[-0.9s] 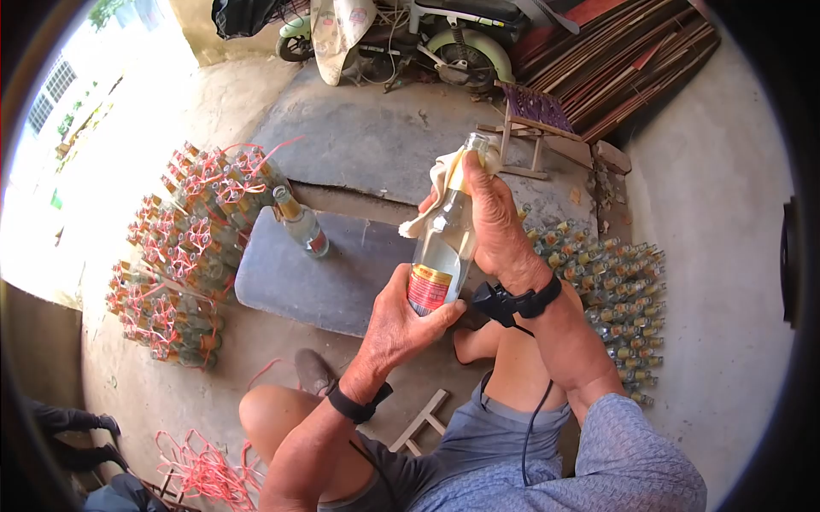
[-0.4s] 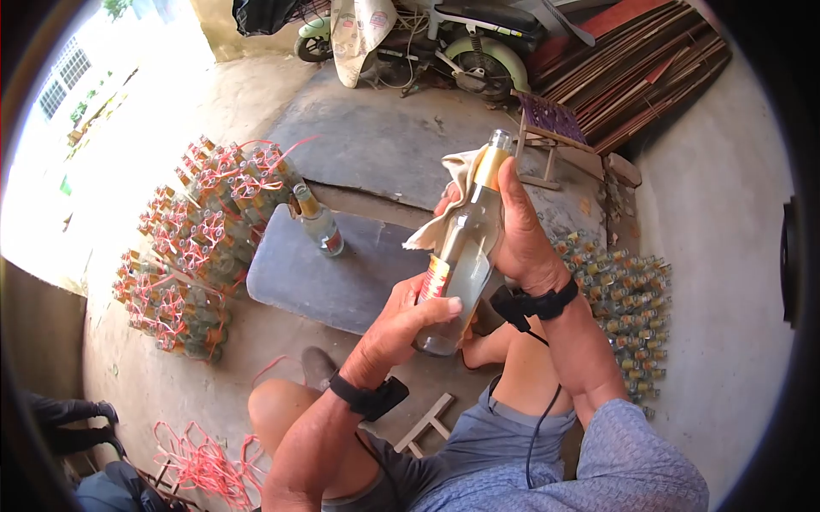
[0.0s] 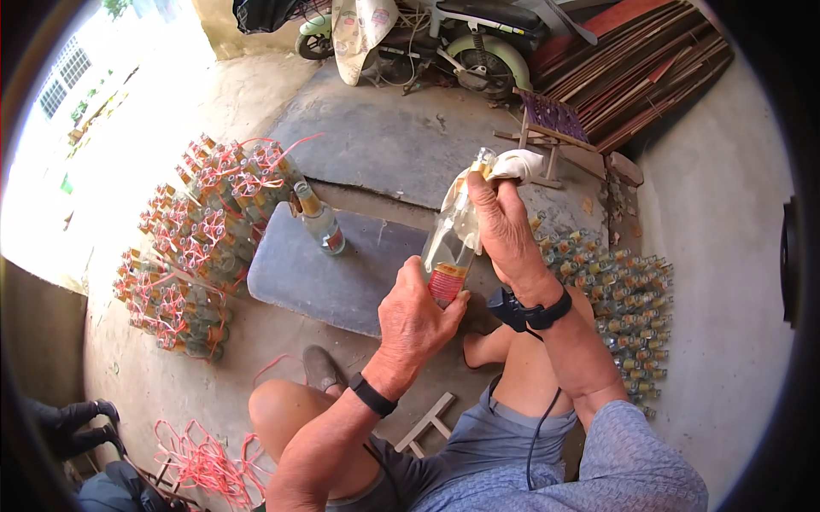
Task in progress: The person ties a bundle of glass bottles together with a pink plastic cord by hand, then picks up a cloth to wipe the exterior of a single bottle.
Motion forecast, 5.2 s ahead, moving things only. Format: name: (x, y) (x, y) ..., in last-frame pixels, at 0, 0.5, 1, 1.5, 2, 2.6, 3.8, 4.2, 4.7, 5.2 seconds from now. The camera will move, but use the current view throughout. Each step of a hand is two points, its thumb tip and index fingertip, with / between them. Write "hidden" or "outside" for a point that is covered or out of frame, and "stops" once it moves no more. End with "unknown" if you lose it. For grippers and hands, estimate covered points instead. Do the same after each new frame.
clear glass bottle with yellow and red labels: (455, 241) (448, 241) (458, 250) (421, 223) (433, 235) (451, 230) (442, 221) (464, 222) (439, 218) (459, 220)
off-white wiping cloth: (484, 183) (437, 178) (459, 174) (448, 207) (454, 191) (480, 182) (495, 195) (511, 175) (487, 209) (518, 170)
left hand: (463, 294)/(422, 265) (463, 293)/(421, 267) (469, 305)/(427, 274) (446, 272)/(411, 259) (450, 279)/(443, 265) (473, 301)/(457, 270) (432, 296)/(465, 273) (467, 298)/(456, 264) (427, 281)/(457, 271) (442, 277)/(461, 266)
right hand: (475, 171)/(466, 177) (461, 190)/(454, 183) (456, 173)/(449, 173) (442, 218)/(424, 210) (457, 182)/(417, 197) (485, 166)/(435, 184) (487, 182)/(407, 203) (506, 162)/(448, 184) (488, 207)/(421, 204) (514, 161)/(434, 173)

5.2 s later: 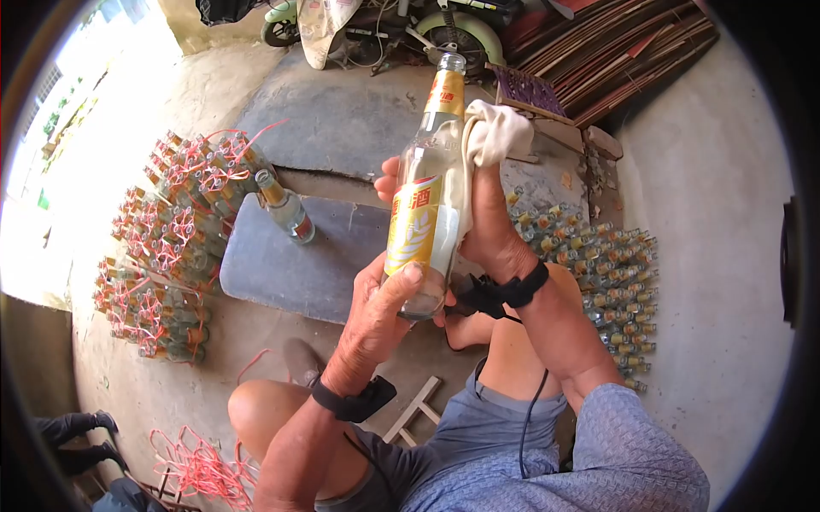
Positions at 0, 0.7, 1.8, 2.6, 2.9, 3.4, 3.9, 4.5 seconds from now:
clear glass bottle with yellow and red labels: (427, 198) (421, 194) (310, 274) (284, 296) (283, 278) (267, 247) (272, 245) (276, 242)
off-white wiping cloth: (491, 141) (483, 157) (368, 290) (340, 324) (364, 336) (378, 341) (381, 344) (382, 336)
left hand: (410, 263)/(433, 249) (396, 256)/(428, 247) (229, 202)/(251, 232) (206, 217)/(220, 250) (218, 209)/(233, 235) (237, 196)/(246, 212) (246, 196)/(253, 208) (257, 194)/(258, 205)
right hand: (486, 130)/(398, 149) (477, 144)/(389, 166) (370, 318)/(361, 287) (344, 354)/(336, 319) (391, 335)/(395, 324) (406, 337)/(412, 330) (411, 339)/(414, 331) (408, 332)/(414, 326)

